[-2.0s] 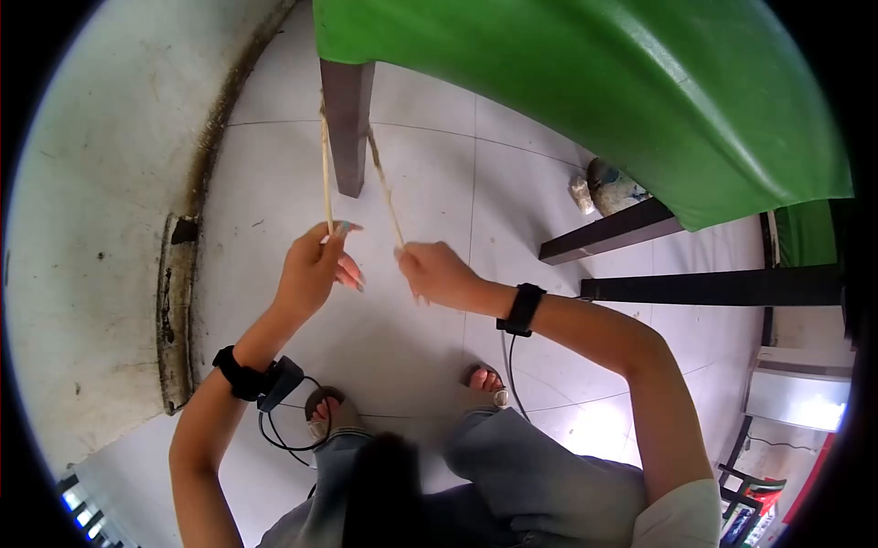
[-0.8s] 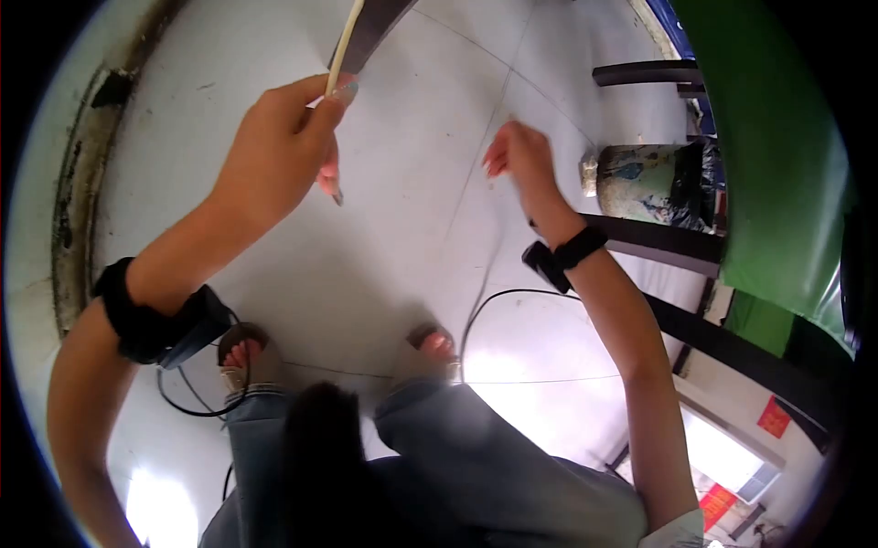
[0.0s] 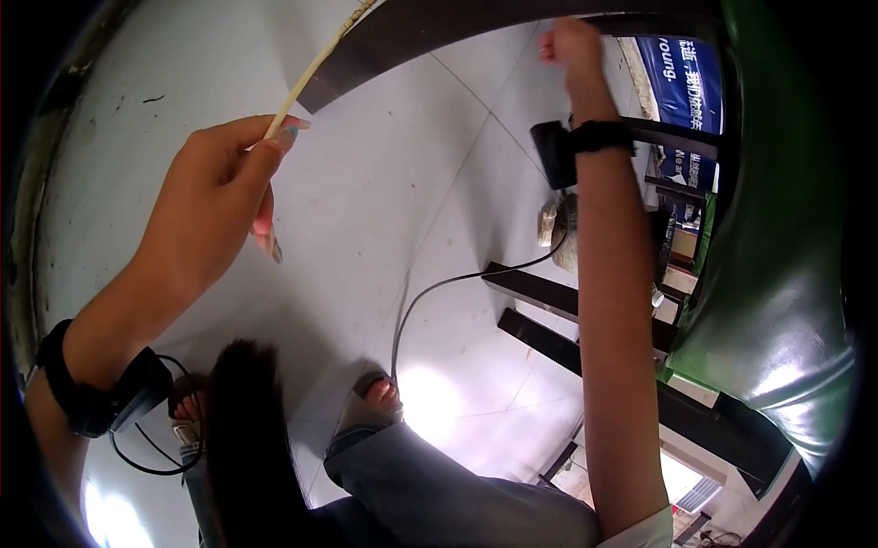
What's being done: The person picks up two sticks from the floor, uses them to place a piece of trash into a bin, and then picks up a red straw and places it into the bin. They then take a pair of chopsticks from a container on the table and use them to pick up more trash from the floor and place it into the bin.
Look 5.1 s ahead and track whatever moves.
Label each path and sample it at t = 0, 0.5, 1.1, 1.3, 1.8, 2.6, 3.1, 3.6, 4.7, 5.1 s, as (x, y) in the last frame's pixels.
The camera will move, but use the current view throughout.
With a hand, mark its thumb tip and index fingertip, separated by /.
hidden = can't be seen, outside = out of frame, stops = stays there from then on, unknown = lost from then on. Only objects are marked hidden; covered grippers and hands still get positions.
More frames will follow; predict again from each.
thin wooden stick: (316, 63) (299, 72) (320, 79) (284, 131) outside outside (326, 224) (417, 268) (403, 287) (430, 274)
thin wooden stick: hidden hidden (489, 64) (534, 70) (395, 168) (573, 156) (439, 194) (428, 204) (411, 202) (445, 186)
left hand: (279, 132)/(302, 136) (266, 126)/(291, 134) (292, 173)/(298, 191) (265, 212)/(263, 236) (236, 171)/(275, 103) (233, 58)/(283, 39) (326, 333)/(327, 364) (364, 394)/(363, 394) unknown
right hand: (559, 16)/(543, 34) (656, 57)/(646, 58) (530, 89)/(517, 125) (584, 136)/(547, 145) (377, 263)/(377, 294) (579, 235)/(555, 228) (425, 324)/(400, 323) (405, 355)/(378, 353) (394, 352)/(372, 350) (411, 357)/(384, 350)

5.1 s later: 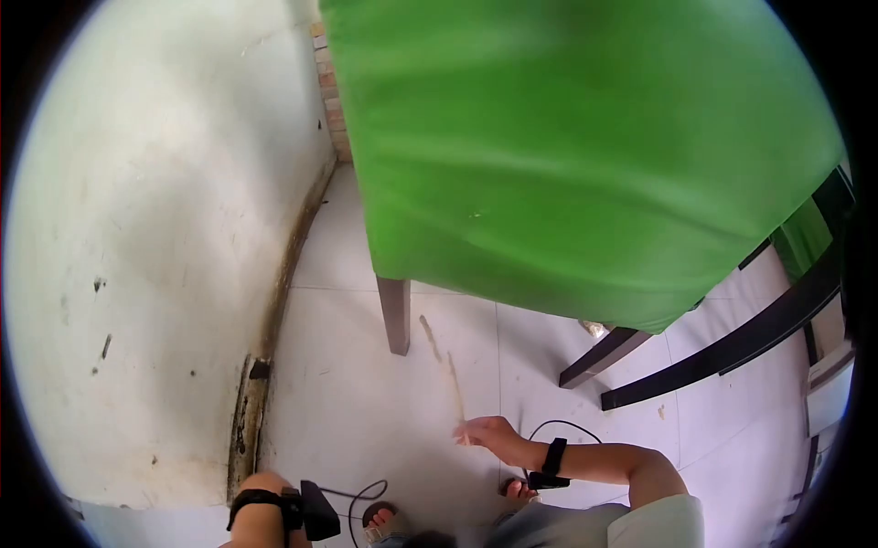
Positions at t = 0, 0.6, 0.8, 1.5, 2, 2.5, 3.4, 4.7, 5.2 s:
thin wooden stick: (456, 388) (464, 357) (474, 364) (456, 333) (457, 329) (503, 327) (459, 297) (429, 315) (532, 344)
thin wooden stick: (438, 353) (448, 338) (442, 343) (578, 351) (525, 361) (596, 336) (532, 347) (488, 357) (512, 354)
right hand: (465, 426)/(457, 430) (459, 408)/(448, 417) (458, 413)/(447, 423) (573, 390)/(566, 389) (535, 402)/(526, 401) (593, 348)/(588, 347) (544, 396)/(533, 401) (518, 411)/(507, 412) (529, 412)/(519, 412)

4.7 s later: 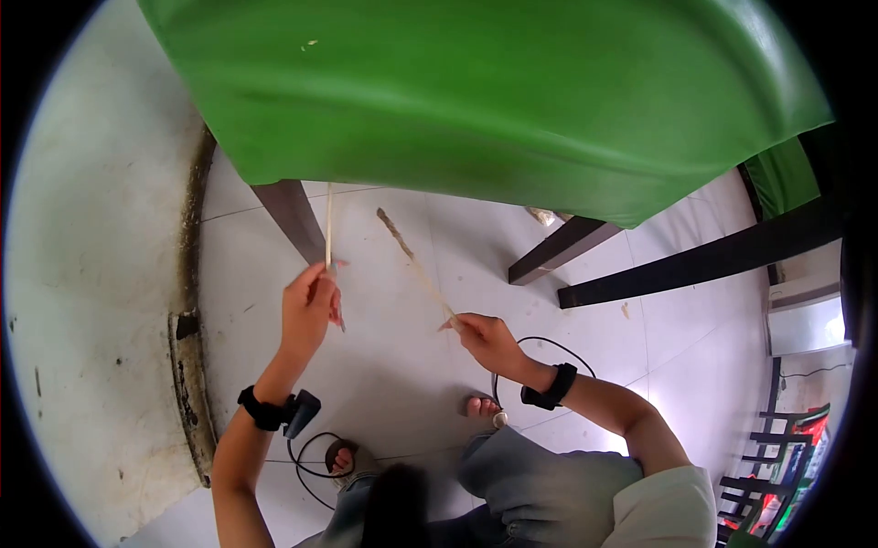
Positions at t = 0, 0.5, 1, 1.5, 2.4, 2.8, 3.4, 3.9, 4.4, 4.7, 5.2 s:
thin wooden stick: (329, 222) (466, 245) (367, 266) (413, 295) (182, 269) (165, 170) (169, 88) hidden outside outside (170, 29)
thin wooden stick: (416, 263) (447, 255) (484, 274) (448, 308) (562, 299) (710, 267) (702, 233) (338, 204) outside outside (635, 63)
green padded chair: (473, 96) (473, 96) (473, 96) (473, 96) (473, 96) (481, 61) (473, 53) (208, 143) (151, 118) (128, 106) hidden
left hand: (330, 274)/(344, 267) (422, 277)/(430, 266) (373, 340)/(374, 341) (400, 371)/(404, 380) (260, 314)/(273, 318) (286, 243)/(311, 244) (260, 195)/(270, 179) (144, 463)/(167, 455) (240, 121)/(270, 140) (247, 41)/(251, 31) (48, 236)/(92, 257)
right hand: (461, 328)/(449, 330) (477, 325)/(464, 325) (450, 337)/(450, 341) (417, 353)/(412, 362) (489, 334)/(482, 336) (638, 250)/(624, 250) (621, 254)/(603, 265) (325, 354)/(308, 368) (569, 0)/(544, 24) (527, 12)/(522, 38) (742, 184)/(707, 228)

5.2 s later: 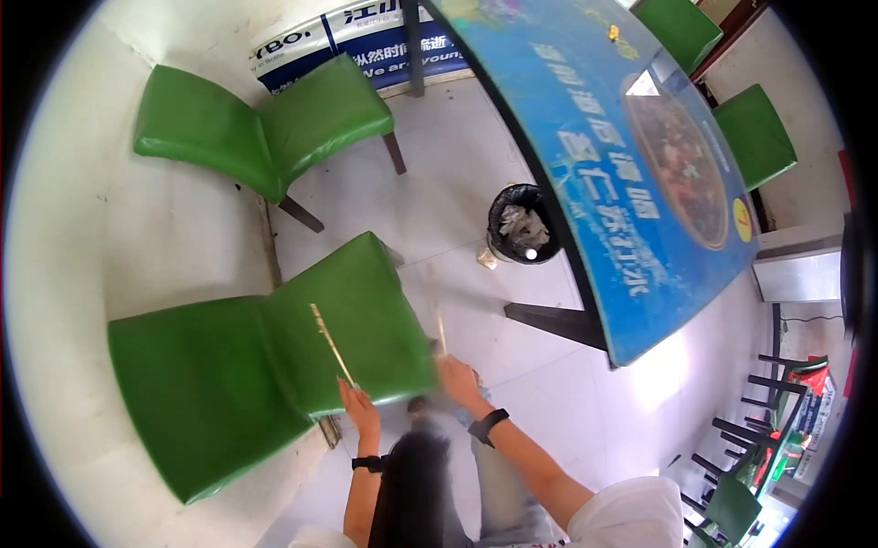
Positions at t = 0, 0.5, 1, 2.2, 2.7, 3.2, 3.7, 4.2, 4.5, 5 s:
thin wooden stick: (332, 345) (445, 265) (396, 140) (291, 212) (284, 211) (297, 187) (298, 212) (293, 188) (312, 171) (297, 200)
thin wooden stick: (438, 312) (498, 254) (448, 117) (308, 169) (313, 193) (323, 181) (333, 171) (358, 171) (353, 156) (312, 177)
left hand: (356, 390)/(358, 388) (471, 307)/(477, 310) (415, 173)/(419, 184) (284, 227)/(287, 234) (275, 224)/(276, 232) (301, 195)/(303, 205) (292, 216)/(293, 223) (290, 197)/(291, 198) (312, 184)/(312, 187) (289, 209)/(292, 213)
right hand: (441, 362)/(441, 364) (523, 332)/(512, 337) (443, 155)/(435, 164) (317, 177)/(316, 181) (333, 199)/(332, 201) (343, 187)/(343, 189) (331, 189)/(329, 192) (354, 177)/(352, 181) (354, 167)/(352, 169) (329, 184)/(328, 187)

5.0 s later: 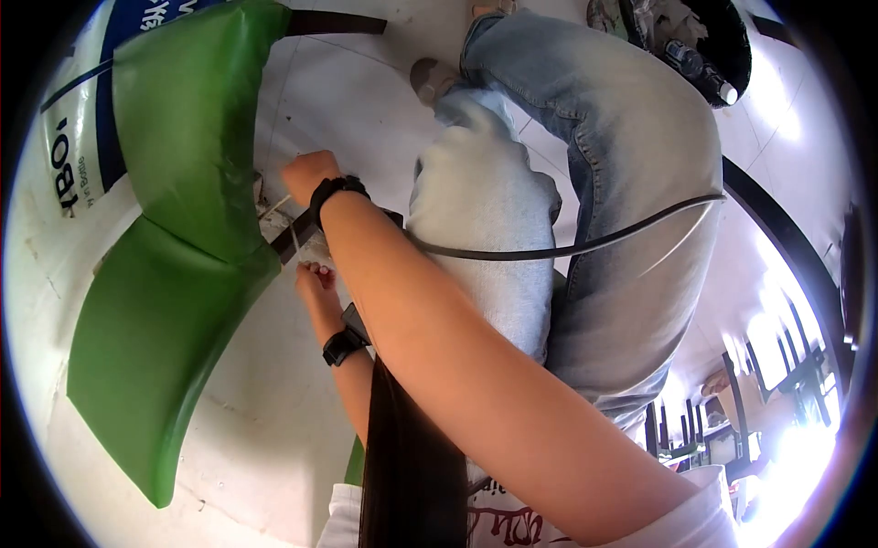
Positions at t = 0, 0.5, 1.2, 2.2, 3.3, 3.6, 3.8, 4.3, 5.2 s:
thin wooden stick: (295, 241) (282, 238) (262, 234) (284, 212) (267, 319) (277, 330) (271, 327) (277, 312) (313, 266)
thin wooden stick: (273, 208) (285, 116) (348, 110) (307, 172) (290, 276) (271, 265) (265, 272) (271, 232) (324, 218)
left hand: (300, 261)/(309, 266) (312, 229)/(320, 241) (273, 239)/(280, 237) (293, 249)/(310, 252) (286, 373)/(289, 368) (284, 377)/(290, 375) (284, 379)/(290, 378) (296, 371)/(304, 370) (324, 313)/(339, 317)
right hand: (304, 182)/(308, 186) (293, 155)/(292, 154) (334, 141)/(335, 147) (325, 121)/(331, 118) (272, 223)/(294, 211) (263, 213)/(282, 202) (258, 215)/(276, 204) (274, 163)/(292, 162) (345, 163)/(355, 170)

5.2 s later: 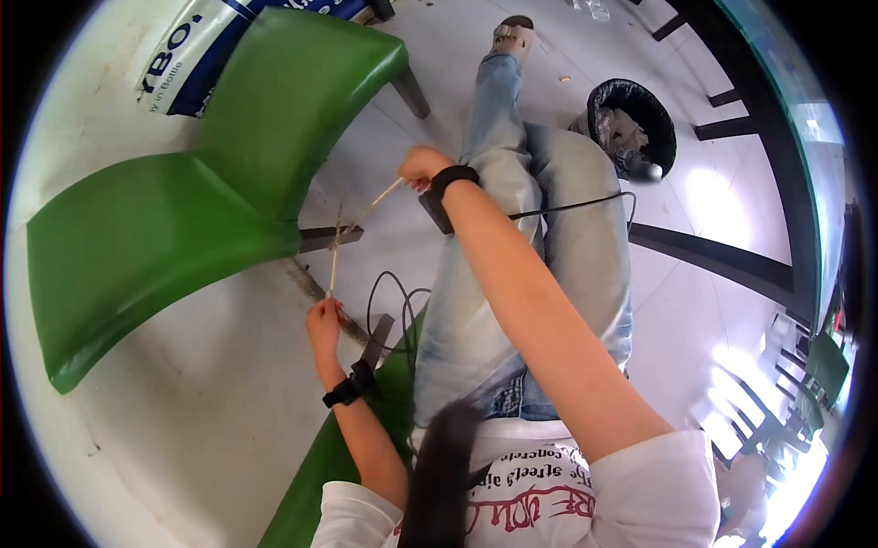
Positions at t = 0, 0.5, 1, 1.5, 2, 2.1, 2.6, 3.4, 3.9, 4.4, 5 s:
thin wooden stick: (336, 251) (302, 226) (359, 135) (312, 231) (317, 221) (321, 216) (189, 348) hidden hidden (178, 304) (300, 242)
thin wooden stick: (370, 207) (406, 112) (352, 144) (396, 104) (326, 204) (331, 203) (291, 192) (304, 77) (605, 157) (445, 245) (363, 175)
green padded chair: (226, 192) (226, 192) (226, 192) (226, 192) (226, 192) (226, 192) (226, 192) (180, 207) (232, 110) (252, 78) (252, 78)
left hand: (328, 297)/(339, 307) (300, 238)/(313, 240) (353, 167)/(360, 180) (322, 255)/(331, 259) (325, 246)/(334, 251) (326, 253)/(335, 260) (242, 353)/(248, 342) (49, 400)/(51, 387) unknown
right hand: (405, 171)/(409, 179) (416, 135)/(411, 136) (371, 149)/(371, 150) (395, 137)/(403, 133) (352, 195)/(350, 192) (355, 194)/(355, 192) (341, 160)/(356, 168) (393, 135)/(389, 155) (601, 197)/(582, 216) (537, 260)/(538, 267) (358, 192)/(356, 199)

